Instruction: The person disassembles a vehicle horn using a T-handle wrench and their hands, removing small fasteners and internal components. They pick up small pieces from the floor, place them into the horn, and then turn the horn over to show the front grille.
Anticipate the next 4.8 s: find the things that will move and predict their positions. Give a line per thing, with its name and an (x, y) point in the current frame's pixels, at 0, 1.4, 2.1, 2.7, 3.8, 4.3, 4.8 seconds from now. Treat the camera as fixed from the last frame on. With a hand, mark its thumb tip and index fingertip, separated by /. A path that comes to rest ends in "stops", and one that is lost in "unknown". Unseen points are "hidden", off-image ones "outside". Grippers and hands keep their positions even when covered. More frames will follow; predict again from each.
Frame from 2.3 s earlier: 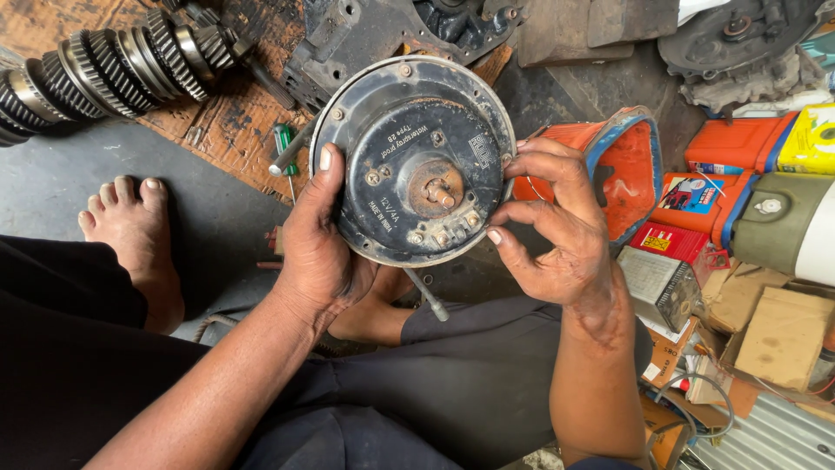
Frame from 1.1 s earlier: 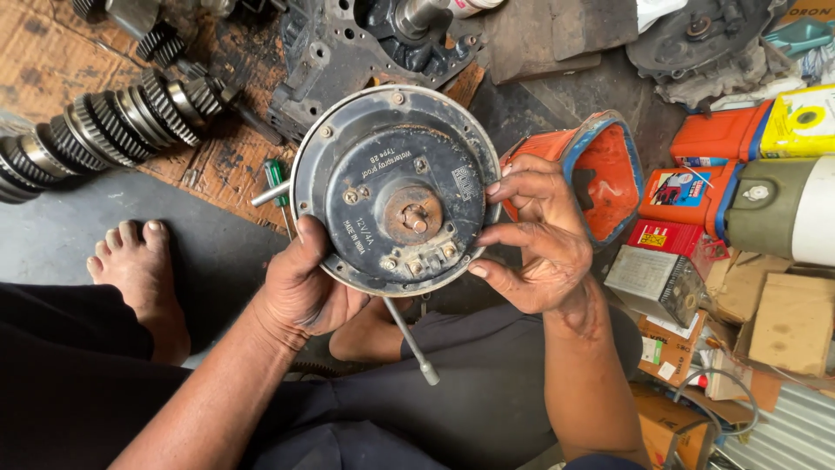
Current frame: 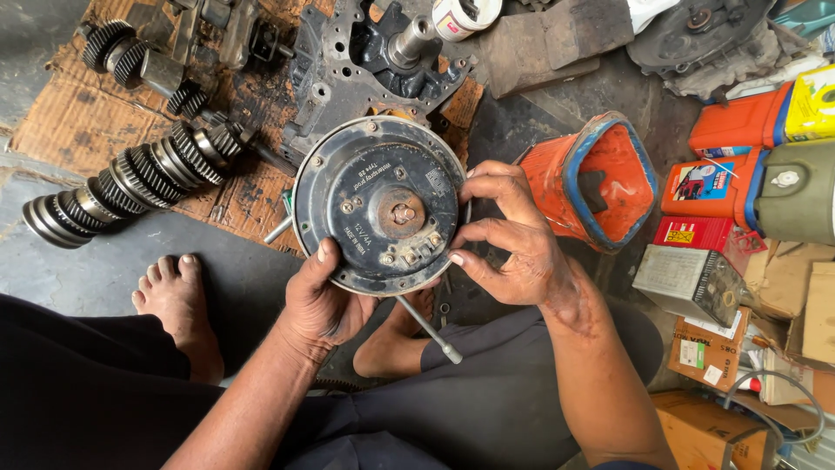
round vehicle horn with chrome grille: (381, 206) (379, 201) (424, 237) (446, 223) (438, 204) (420, 211) (420, 215)
metal T-handle socket wrench: (412, 311) (410, 309) (319, 357) (357, 316) (372, 302) (371, 296) (374, 294)
left hand: (327, 239)/(381, 216) (342, 245)/(381, 220) (334, 218)/(392, 211) (391, 229)/(407, 257) (332, 199)/(381, 235) (310, 193)/(371, 211) (310, 197)/(358, 211)
right hand: (450, 258)/(460, 243) (456, 257)/(463, 237) (464, 279)/(485, 284) (466, 191)/(471, 160) (524, 177)/(483, 133) (511, 219)/(484, 146) (489, 227)/(486, 152)

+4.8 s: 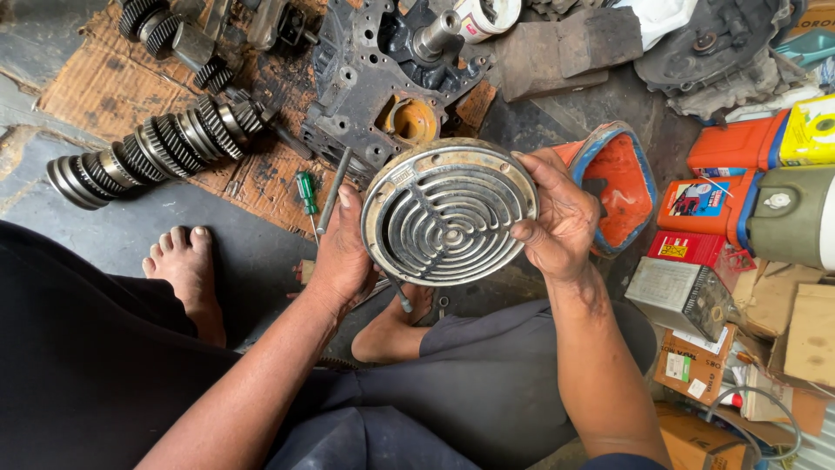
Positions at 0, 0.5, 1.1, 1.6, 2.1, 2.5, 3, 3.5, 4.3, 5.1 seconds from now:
round vehicle horn with chrome grille: (449, 213) (446, 207) (443, 201) (403, 205) (414, 203) (397, 200) (395, 209) (399, 210) stops
metal T-handle socket wrench: (395, 287) (390, 288) (334, 188) (385, 250) (431, 305) (424, 299) (421, 301) (420, 303) (341, 155) (416, 308)
left hand: (345, 187)/(385, 206) (346, 179)/(392, 194) (346, 177)/(394, 190) (330, 172)/(394, 182) (352, 184)/(397, 194) (314, 179)/(365, 185) (323, 175)/(374, 177) (323, 175)/(377, 177) (341, 181)/(384, 180) (348, 181)/(396, 185)
right hand: (518, 228)/(519, 156) (512, 220)/(513, 147) (519, 196)/(504, 140) (483, 207)/(473, 149) (486, 197)/(471, 143) (480, 200)/(466, 139) (466, 219)/(457, 147) (464, 222)/(457, 146) (449, 233)/(452, 147) (441, 237)/(446, 149)

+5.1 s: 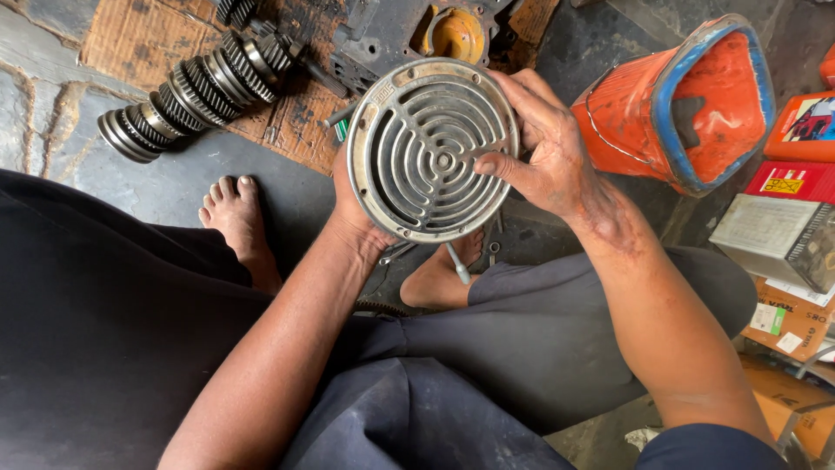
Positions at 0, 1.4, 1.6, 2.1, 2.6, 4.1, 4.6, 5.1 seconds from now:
round vehicle horn with chrome grille: (433, 151) (430, 147) (436, 152) (439, 161) (441, 170) (440, 175) (437, 166) (439, 165)
metal T-handle socket wrench: (454, 256) (434, 275) (444, 274) (445, 269) (448, 267) (452, 269) (452, 263) (373, 100)
left hand: (376, 124)/(427, 124) (395, 134)/(429, 148) (393, 132)/(430, 147) (390, 134)/(423, 135) (386, 138)/(419, 133) (390, 137)/(423, 130) (375, 119)/(417, 111) (383, 121)/(418, 111)
right hand: (475, 175)/(479, 74) (531, 133)/(488, 63) (518, 135)/(491, 65) (508, 157)/(497, 72) (516, 173)/(507, 83) (515, 172)/(505, 95) (487, 146)/(480, 75) (503, 130)/(480, 77)

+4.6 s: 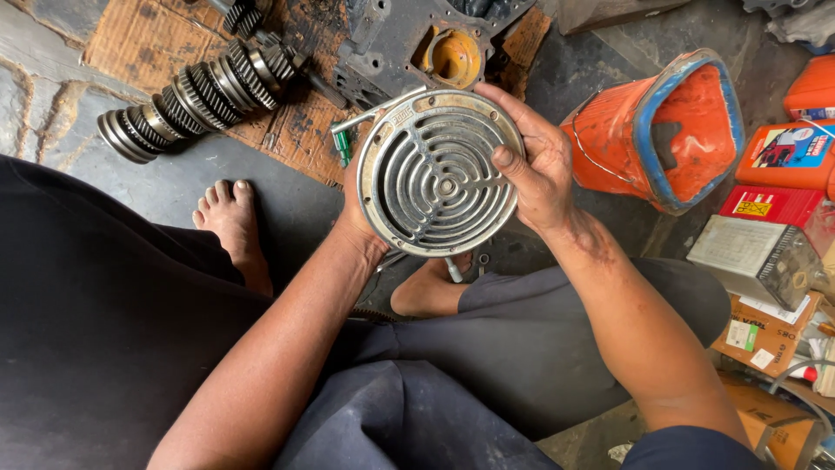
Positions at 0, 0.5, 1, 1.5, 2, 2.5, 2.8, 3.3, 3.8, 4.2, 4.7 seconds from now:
round vehicle horn with chrome grille: (441, 172) (443, 172) (450, 179) (450, 182) (450, 177) (444, 174) (488, 161) (479, 160) (449, 180) (450, 178) (461, 163)
metal T-handle socket wrench: (451, 266) (382, 107) (392, 111) (439, 274) (391, 124) (381, 129) (422, 174) (412, 136) (476, 267) (470, 262) (471, 252)
left hand: (383, 125)/(423, 120) (390, 128)/(424, 120) (414, 142)/(439, 137) (418, 144)/(448, 145) (396, 124)/(441, 112) (391, 132)/(432, 111) (412, 144)/(455, 111) (418, 141)/(456, 104) (386, 145)/(435, 144) (376, 137)/(422, 127) (380, 147)/(433, 138)
right hand: (493, 154)/(486, 89) (507, 141)/(486, 91) (508, 148)/(498, 97) (501, 150)/(496, 100) (490, 145)/(471, 96) (483, 142)/(467, 90) (529, 116)/(477, 77) (509, 100)/(468, 74) (518, 128)/(491, 82) (506, 142)/(521, 86) (522, 127)/(549, 61)

